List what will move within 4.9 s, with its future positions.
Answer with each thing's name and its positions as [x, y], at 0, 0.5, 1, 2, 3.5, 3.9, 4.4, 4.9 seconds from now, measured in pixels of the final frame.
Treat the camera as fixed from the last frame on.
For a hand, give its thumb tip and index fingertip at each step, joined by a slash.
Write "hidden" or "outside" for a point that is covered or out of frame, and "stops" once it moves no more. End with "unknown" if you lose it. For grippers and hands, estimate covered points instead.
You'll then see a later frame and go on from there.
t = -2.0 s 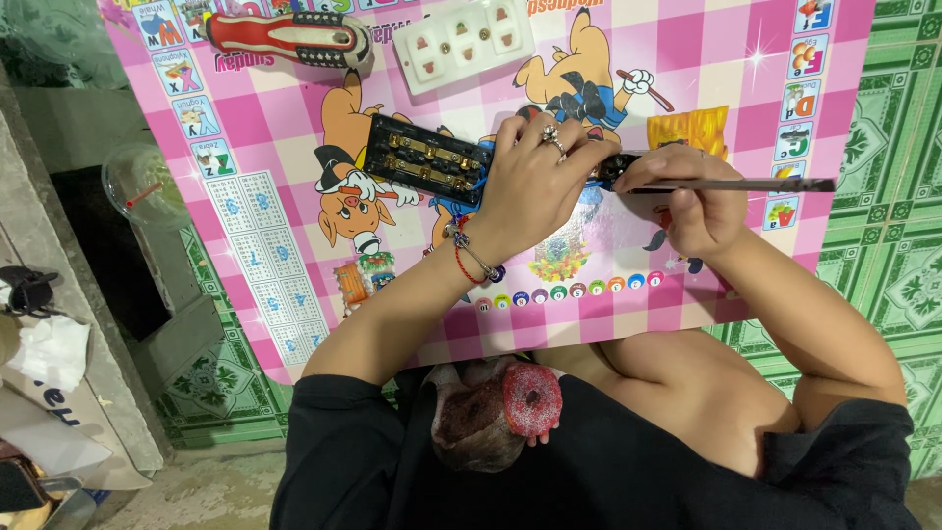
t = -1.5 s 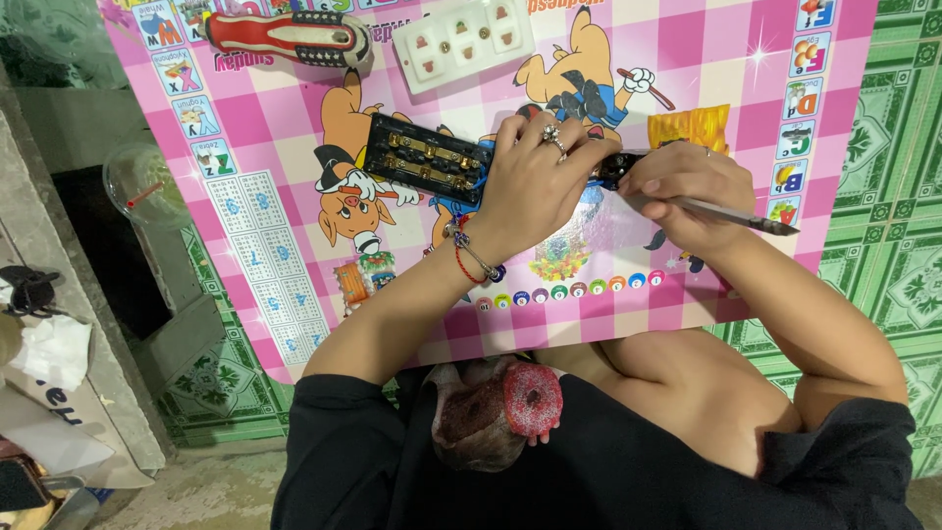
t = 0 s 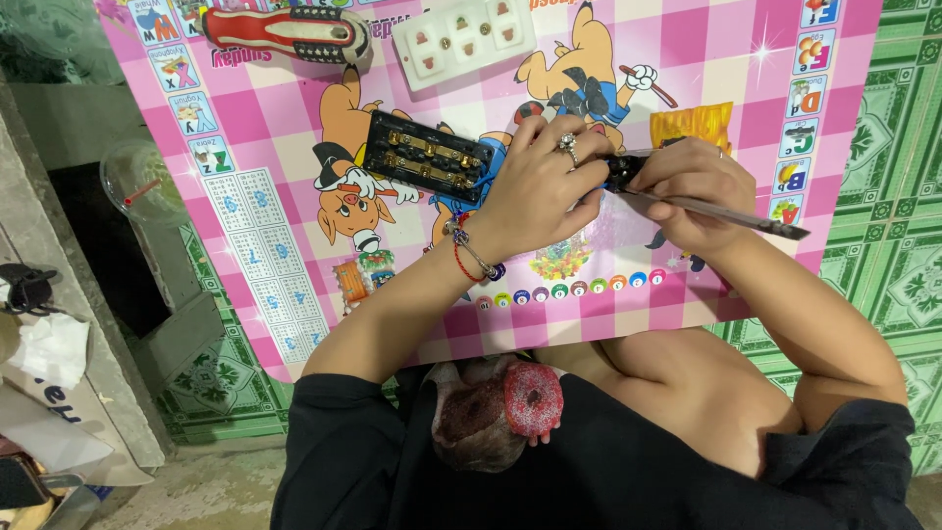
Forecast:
long metal screwdriver shaft: [715, 212] [707, 221] [721, 219] [694, 217] [702, 218] [711, 219] [715, 221] [723, 219]
right hand: [653, 214]/[654, 195] [646, 218]/[643, 200] [664, 218]/[648, 200] [630, 214]/[646, 192] [620, 194]/[633, 184] [625, 195]/[634, 185] [626, 193]/[639, 184] [633, 201]/[640, 188]

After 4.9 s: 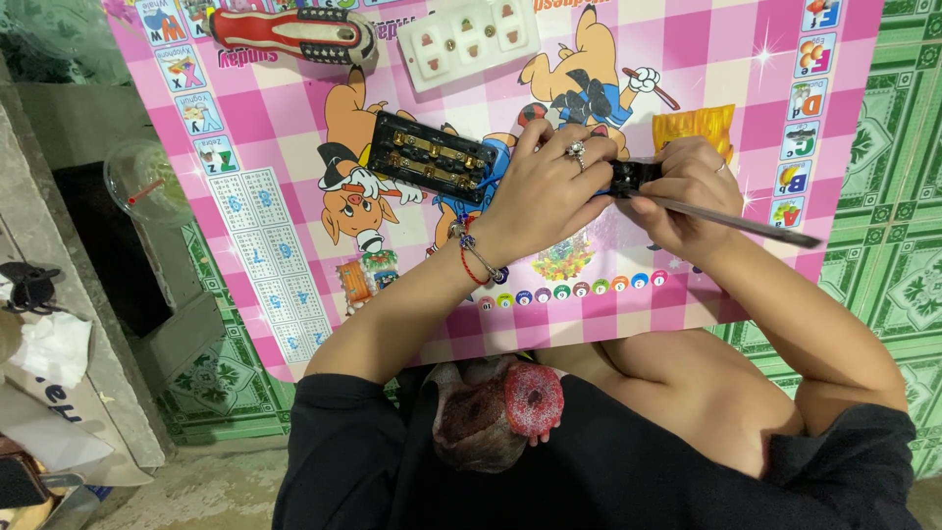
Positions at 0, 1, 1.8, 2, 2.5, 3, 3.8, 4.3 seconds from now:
long metal screwdriver shaft: [724, 219] [763, 197] [752, 199] [728, 210] [713, 221] [689, 235] [729, 212] [719, 243]
left hand: [613, 189]/[598, 181] [615, 189]/[598, 182] [612, 190]/[581, 185] [611, 187]/[591, 178] [598, 185]/[593, 182] [613, 207]/[615, 168] [611, 199]/[619, 156] [612, 199]/[617, 156]
right hand: [635, 201]/[642, 188] [669, 206]/[658, 189] [658, 207]/[654, 190] [637, 203]/[642, 189] [640, 207]/[631, 193] [621, 207]/[635, 202] [656, 202]/[648, 184] [640, 219]/[678, 212]

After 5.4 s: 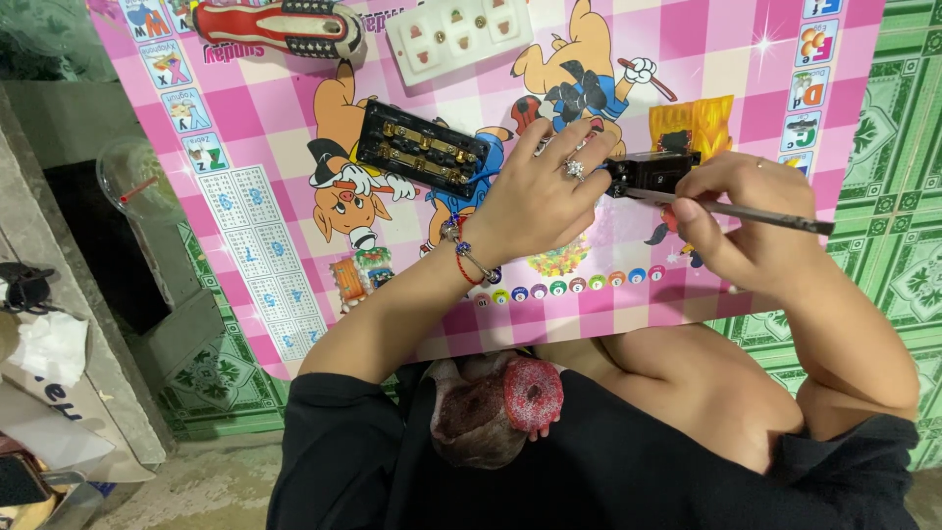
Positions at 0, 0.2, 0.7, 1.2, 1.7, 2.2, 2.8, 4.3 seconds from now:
long metal screwdriver shaft: [726, 211] [729, 214] [733, 207] [702, 222] [728, 187] [734, 182] [716, 183] [725, 183]
small black circuit breaker: [648, 172] [649, 172] [647, 173] [629, 145] [626, 143] [624, 144] [622, 151] [623, 151]
short blue wires: hidden hidden [601, 168] [594, 143] [591, 142] [591, 143] [590, 168] [585, 163]
left hand: [589, 188]/[585, 183] [597, 172]/[581, 185] [598, 172]/[590, 181] [598, 155]/[588, 161] [595, 154]/[588, 161] [586, 147]/[587, 131] [586, 151]/[599, 140] [584, 150]/[568, 149]
right hand: [684, 202]/[689, 195] [683, 203]/[676, 200] [675, 214]/[662, 188] [642, 211]/[636, 187] [661, 192]/[643, 176] stops

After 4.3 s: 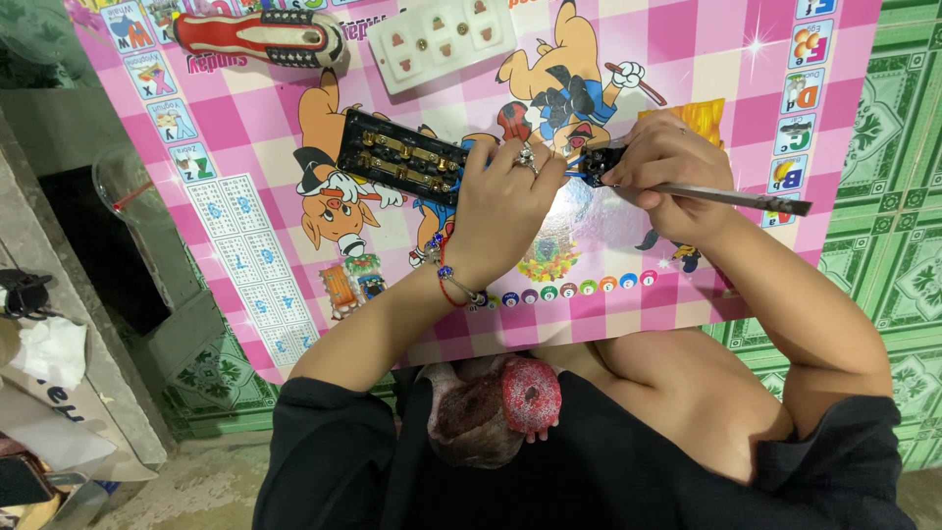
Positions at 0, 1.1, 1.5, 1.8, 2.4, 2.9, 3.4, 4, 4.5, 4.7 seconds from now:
long metal screwdriver shaft: [709, 194] [694, 199] [692, 208] [708, 200] [696, 204] [684, 201] [690, 202] [689, 216] [704, 188] [701, 200]
right hand: [642, 203]/[632, 190] [623, 198]/[620, 183] [612, 211]/[629, 193] [651, 210]/[614, 181] [627, 211]/[613, 195] [618, 188]/[618, 186] [616, 198]/[623, 178] [615, 206]/[618, 199] [630, 205]/[614, 161] [618, 200]/[637, 186]

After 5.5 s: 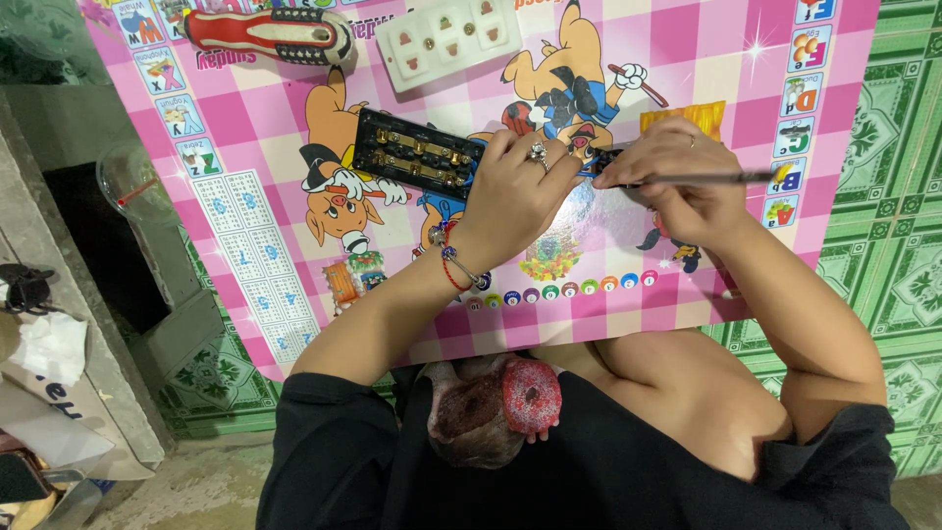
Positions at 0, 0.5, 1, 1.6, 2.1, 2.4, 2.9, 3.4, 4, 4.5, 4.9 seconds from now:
long metal screwdriver shaft: [695, 180] [712, 167] [711, 185] [700, 224] [718, 215] [701, 222] [705, 226] [697, 217] [697, 214] [702, 223] [718, 242]
right hand: [639, 190]/[619, 183] [641, 186]/[611, 166] [630, 195]/[621, 182] [633, 210]/[620, 196] [663, 220]/[634, 185] [633, 207]/[625, 191] [651, 226]/[622, 185] [652, 218]/[622, 183] [645, 212]/[622, 184] [645, 218]/[614, 183] [612, 222]/[629, 199]

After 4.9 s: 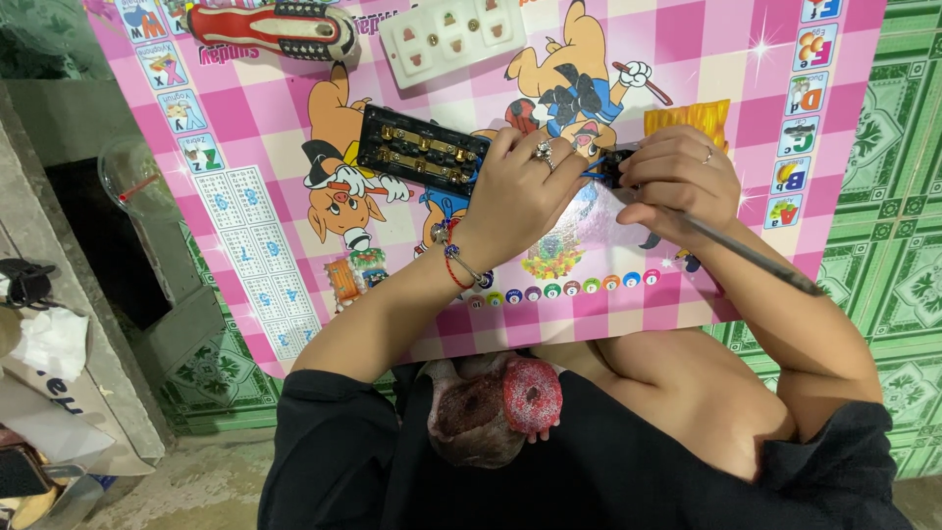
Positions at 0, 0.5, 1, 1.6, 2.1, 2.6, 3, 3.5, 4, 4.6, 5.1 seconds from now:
long metal screwdriver shaft: [721, 241] [712, 236] [685, 211] [703, 224] [700, 228] [696, 234] [699, 216] [705, 220] [701, 219] [691, 216] [707, 213]
right hand: [615, 221]/[631, 197] [641, 216]/[623, 192] [629, 195]/[618, 178] [626, 207]/[624, 189] [626, 211]/[620, 193] [620, 217]/[620, 188] [639, 200]/[624, 183] [623, 208]/[631, 191] [619, 208]/[625, 186] [626, 197]/[620, 195] [620, 198]/[629, 186]

